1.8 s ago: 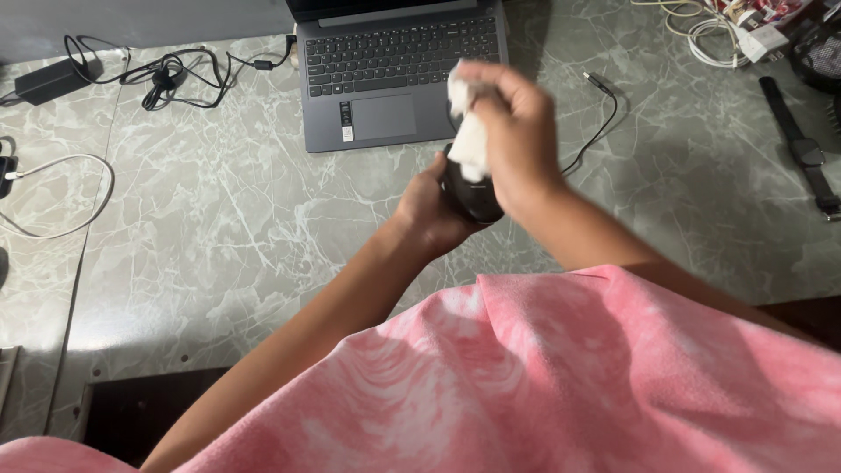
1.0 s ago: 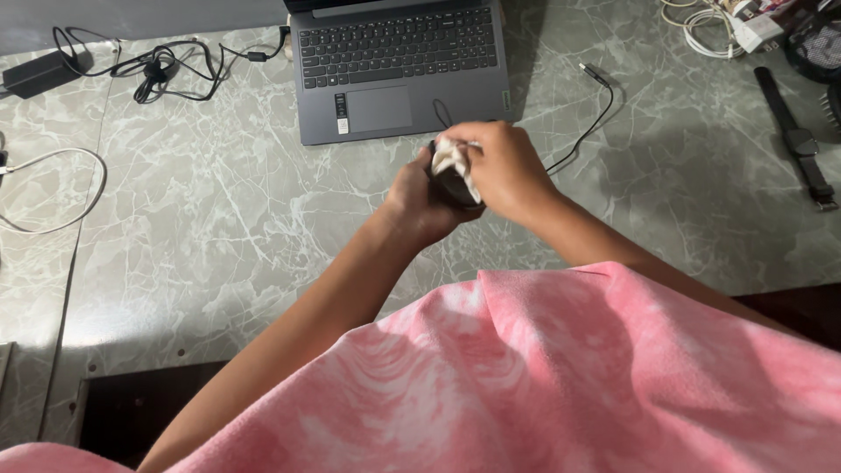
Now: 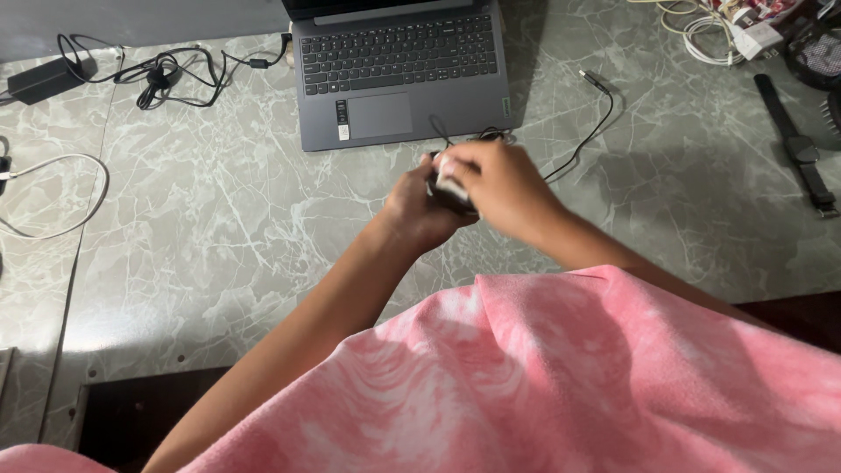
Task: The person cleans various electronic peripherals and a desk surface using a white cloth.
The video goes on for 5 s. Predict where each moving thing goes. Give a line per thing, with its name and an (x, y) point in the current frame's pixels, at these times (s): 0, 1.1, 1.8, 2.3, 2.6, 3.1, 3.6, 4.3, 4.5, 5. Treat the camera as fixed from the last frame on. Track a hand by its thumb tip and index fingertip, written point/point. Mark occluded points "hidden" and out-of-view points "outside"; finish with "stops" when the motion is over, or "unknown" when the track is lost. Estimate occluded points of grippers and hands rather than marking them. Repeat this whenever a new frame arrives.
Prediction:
black wired computer mouse: (449, 192) (448, 193) (457, 182) (465, 174) (444, 187) (460, 182) (442, 185) (481, 219) hidden hidden
white cloth: (451, 179) (454, 182) (433, 177) (489, 141) (450, 168) (472, 152) (456, 170) (459, 163) (447, 162) (440, 168)
left hand: (426, 157)/(459, 156) (426, 142)/(466, 153) (415, 166)/(468, 161) (445, 130)/(490, 150) (434, 131)/(478, 146) (444, 141)/(469, 149) (428, 133)/(462, 145) (465, 172)/(504, 178) (447, 165)/(480, 162) (437, 169)/(464, 166)
right hand: (449, 165)/(443, 161) (455, 166)/(444, 166) (434, 208)/(424, 177) (490, 144)/(484, 116) (464, 174)/(448, 146) (477, 150)/(463, 130) (468, 169)/(456, 144) (466, 159)/(456, 147) (462, 189)/(445, 170) (460, 203)/(439, 180)

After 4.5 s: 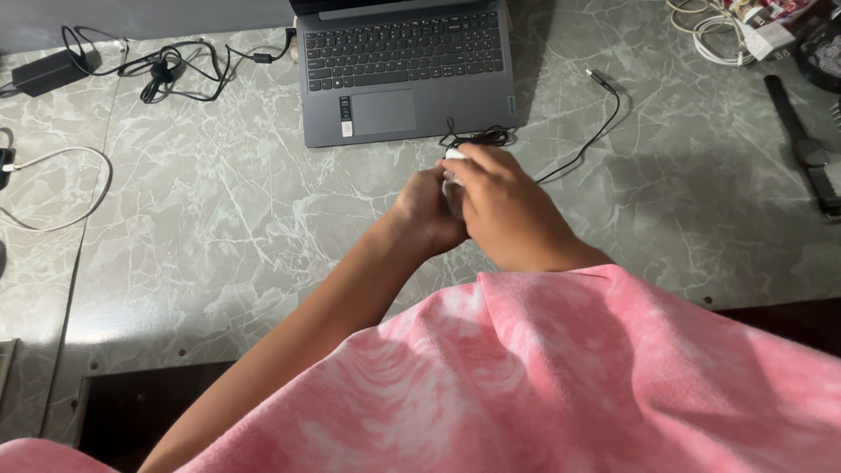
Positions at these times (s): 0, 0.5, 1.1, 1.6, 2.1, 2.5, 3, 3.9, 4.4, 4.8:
black wired computer mouse: hidden hidden hidden (477, 211) (449, 232) (453, 236) (413, 249) (387, 262) (401, 253) (411, 248)
white cloth: (453, 159) (446, 165) (450, 169) (505, 147) (523, 148) (503, 164) (554, 146) (550, 146) (501, 191) (500, 186)
left hand: (453, 163)/(487, 159) (442, 166)/(470, 164) (442, 163)/(485, 166) (474, 146)/(516, 177) (490, 174)/(499, 190) (495, 181)/(502, 191) (464, 205)/(465, 221) (433, 221)/(419, 243) (400, 224)/(395, 229) (437, 229)/(448, 218)
right hand: (468, 187)/(452, 168) (467, 201)/(445, 178) (463, 197)/(443, 165) (503, 135)/(492, 138) (534, 128)/(524, 117) (511, 153)/(496, 142) (548, 138)/(539, 126) (550, 132)/(539, 127) (505, 188)/(492, 172) (502, 174)/(497, 166)

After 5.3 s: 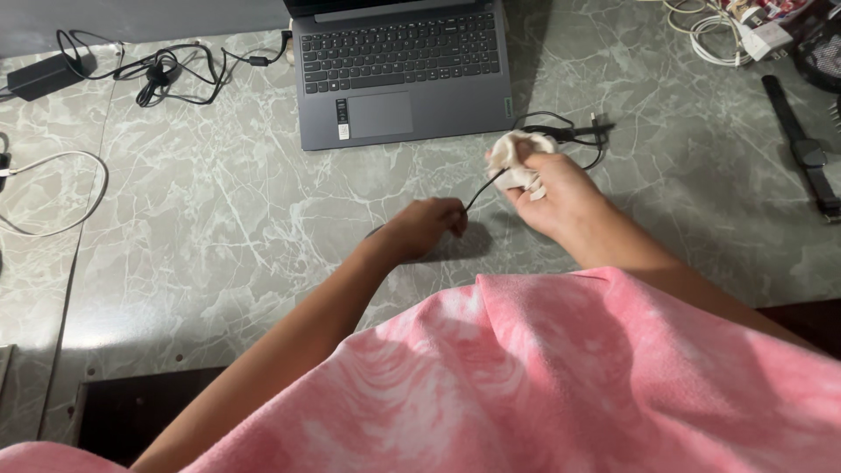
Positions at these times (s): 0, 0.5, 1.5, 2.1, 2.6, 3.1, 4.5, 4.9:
black wired computer mouse: (429, 247) (451, 242) (407, 265) (417, 268) (415, 275) stops
white cloth: (519, 162) (485, 178) (488, 157) (507, 179) (500, 154) (511, 155) (537, 126) (517, 147)
left hand: (455, 216)/(459, 229) (471, 192)/(467, 209) (445, 170)/(461, 174) (457, 100)/(470, 119) (470, 137)/(475, 166) (487, 141)/(485, 172) (508, 162)/(501, 160) (495, 155)/(488, 158)
right hand: (518, 151)/(512, 140) (491, 170)/(480, 160) (488, 160)/(483, 147) (515, 166)/(498, 173) (509, 121)/(481, 141) (515, 121)/(492, 133) (535, 109)/(526, 106) (508, 137)/(495, 141)

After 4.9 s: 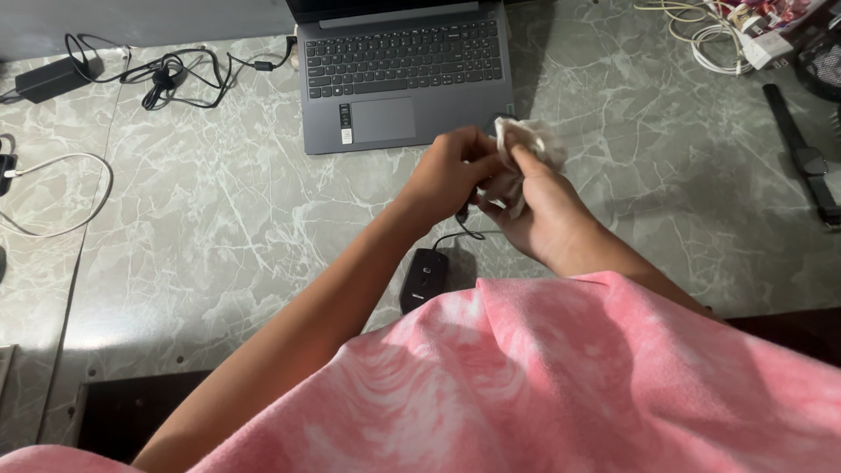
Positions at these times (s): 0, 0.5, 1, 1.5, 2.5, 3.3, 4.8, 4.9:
white cloth: (523, 152) (510, 149) (523, 146) (527, 164) (513, 154) (563, 144) (510, 162) (505, 169)
left hand: (500, 160)/(494, 163) (485, 166)/(482, 166) (486, 177)/(481, 182) (439, 134)/(437, 138) (503, 177)/(499, 177) (420, 195)/(419, 191) (493, 178)/(485, 192) (495, 180)/(496, 191)
right hand: (514, 142)/(501, 146) (517, 130)/(500, 131) (531, 113)/(505, 119) (530, 173)/(513, 164) (518, 132)/(506, 135) (573, 134)/(569, 121) (517, 144)/(507, 147) (513, 151)/(500, 156)

